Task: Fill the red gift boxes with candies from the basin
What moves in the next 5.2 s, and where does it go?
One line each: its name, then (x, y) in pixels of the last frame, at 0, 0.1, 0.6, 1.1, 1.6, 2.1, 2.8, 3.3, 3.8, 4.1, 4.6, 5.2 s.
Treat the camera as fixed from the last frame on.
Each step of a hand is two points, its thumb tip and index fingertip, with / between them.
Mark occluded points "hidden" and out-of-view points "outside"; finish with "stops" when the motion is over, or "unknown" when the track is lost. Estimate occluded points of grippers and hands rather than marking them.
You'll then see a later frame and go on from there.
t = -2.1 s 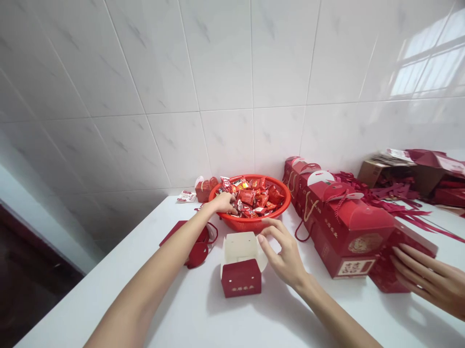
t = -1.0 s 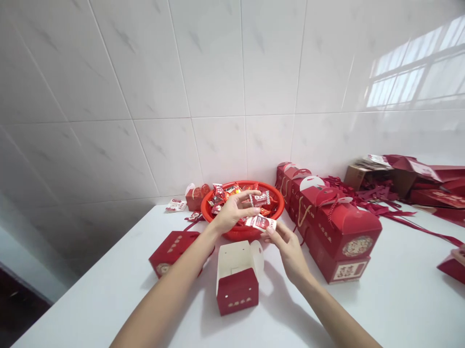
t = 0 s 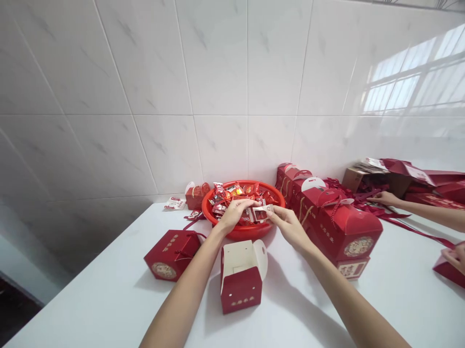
bunch of red and white wrapped candies: (262, 212) (258, 209) (249, 196) (270, 195) (270, 195) (262, 190) (267, 192) (269, 192) (266, 190) (268, 192) (256, 200) (253, 238)
left hand: (255, 202)/(260, 207) (256, 203)/(260, 207) (246, 201)/(242, 186) (259, 212)/(267, 209) (255, 197)/(254, 198) (259, 184)/(259, 191) (256, 217)/(261, 214) (257, 192)/(255, 200) (259, 184)/(255, 193) (260, 209)/(260, 217) (234, 268)/(241, 244) (220, 265)/(231, 237)
right hand: (265, 210)/(265, 218) (261, 205)/(260, 208) (254, 197)/(256, 200) (271, 183)/(272, 188) (271, 182)/(268, 182) (264, 184)/(266, 187) (273, 182)/(271, 182) (275, 182)/(273, 182) (272, 186)/(272, 186) (271, 186)/(271, 186) (260, 192)/(256, 194) (249, 222)/(241, 231)

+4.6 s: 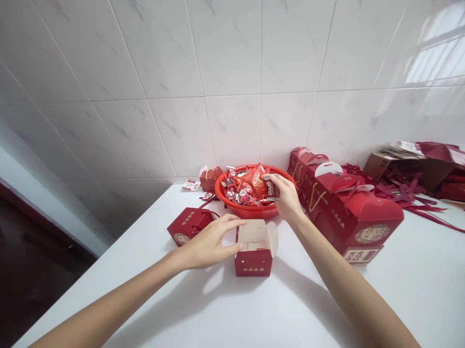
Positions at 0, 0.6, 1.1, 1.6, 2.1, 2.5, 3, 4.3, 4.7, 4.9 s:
small red gift box without handles: (254, 250) (252, 249) (252, 249) (254, 252) (254, 255) (257, 257) (254, 258) (257, 266) (278, 282) (318, 307)
bunch of red and white wrapped candies: (264, 183) (260, 218) (254, 241) (254, 241) (254, 241) hidden hidden hidden hidden hidden
left hand: (242, 243)/(249, 223) (230, 240)/(240, 216) (239, 241)/(242, 216) (247, 244)/(248, 224) (250, 246)/(252, 231) (250, 246)/(244, 251) (254, 255)/(257, 230) (256, 251)/(254, 253) (266, 273)/(275, 262) (259, 267)/(268, 254)
right hand: (269, 176)/(265, 177) (256, 203)/(249, 211) (261, 211)/(257, 212) (267, 224)/(268, 224) (265, 238)/(268, 228) (265, 240)/(262, 224) (259, 241)/(256, 233) (243, 280)/(260, 251) (276, 295)/(289, 263) (323, 319)/(338, 284)

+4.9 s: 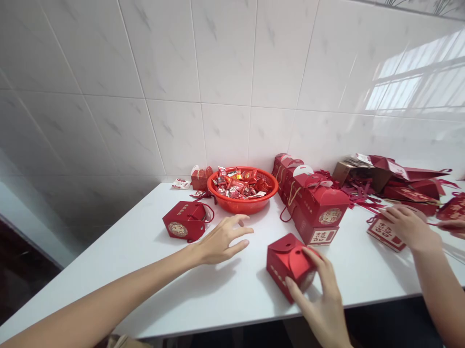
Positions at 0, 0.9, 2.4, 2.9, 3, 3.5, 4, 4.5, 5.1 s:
small red gift box without handles: (290, 266) (347, 224) stops
red gift box with cord handles: (185, 220) (183, 220) (220, 231) (240, 233) (241, 233) (242, 235) (242, 239) (247, 244) (257, 241)
left hand: (246, 242)/(254, 234) (220, 210)/(224, 209) (223, 227)/(238, 209) (227, 227)/(235, 234) (222, 228)/(232, 237) (221, 227)/(240, 223) (224, 235)/(238, 218) (232, 240)/(242, 226) (234, 233)/(241, 216)
right hand: (293, 273)/(304, 249) (351, 232)/(361, 229) (236, 233)/(230, 229) (255, 214)/(250, 215) (255, 213)/(251, 214) (253, 214)/(252, 210) (247, 227)/(243, 213) (248, 229)/(250, 235) (261, 259)/(253, 238)

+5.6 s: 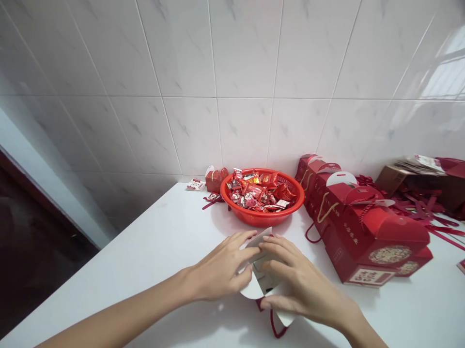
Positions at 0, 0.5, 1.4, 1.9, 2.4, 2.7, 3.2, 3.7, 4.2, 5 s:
red gift box with cord handles: (266, 275) (265, 262) (262, 250) stops
left hand: (247, 271)/(268, 255) (254, 263)/(257, 228) (247, 205)/(249, 209) (265, 217)/(263, 202) (263, 216)/(266, 209) (265, 212)/(269, 208) (269, 191)/(273, 188) (266, 191)/(267, 175) (267, 188)/(256, 169) (265, 187)/(262, 169)
right hand: (260, 314)/(258, 275) (273, 288)/(272, 233) (304, 225)/(295, 221) (298, 228)/(290, 232) (297, 229)/(289, 234) (296, 230)/(290, 236) (296, 211)/(291, 212) (262, 184)/(263, 182) (265, 192)/(265, 185) (266, 191)/(266, 185)

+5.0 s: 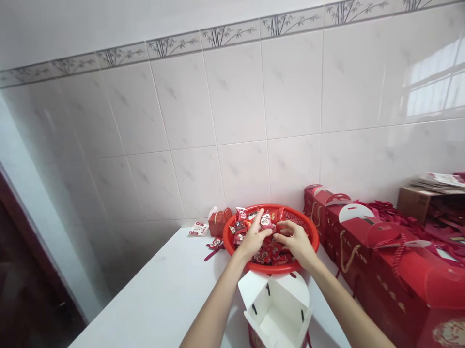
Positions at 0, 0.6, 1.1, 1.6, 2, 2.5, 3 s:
handful of red wrapped candies: (270, 224) (279, 226) (281, 227) (286, 228) (292, 227) (291, 228) (285, 227)
left hand: (273, 230)/(267, 208) (270, 226)/(263, 206) (272, 221)/(271, 229) (265, 225)/(274, 226) (255, 239)/(259, 239) (266, 244)/(263, 245) (264, 232)/(265, 223)
right hand: (274, 234)/(274, 226) (277, 225)/(281, 224) (280, 219)/(280, 223) (283, 215)/(287, 223) (291, 209)/(292, 220) (289, 210)/(293, 223) (287, 224)/(290, 223)

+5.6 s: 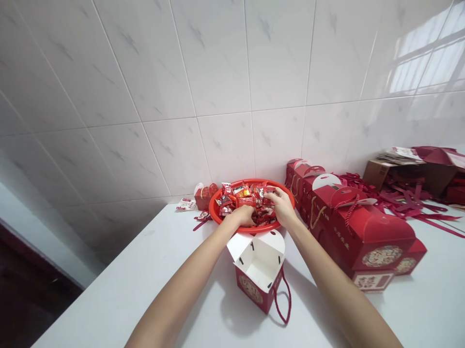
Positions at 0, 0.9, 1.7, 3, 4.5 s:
handful of red wrapped candies: (264, 194) (264, 195) (263, 195) (261, 195) (254, 199)
right hand: (264, 195)/(267, 192) (264, 194)/(267, 192) (262, 195)/(265, 190) (259, 198)/(260, 191) (255, 210)/(254, 204)

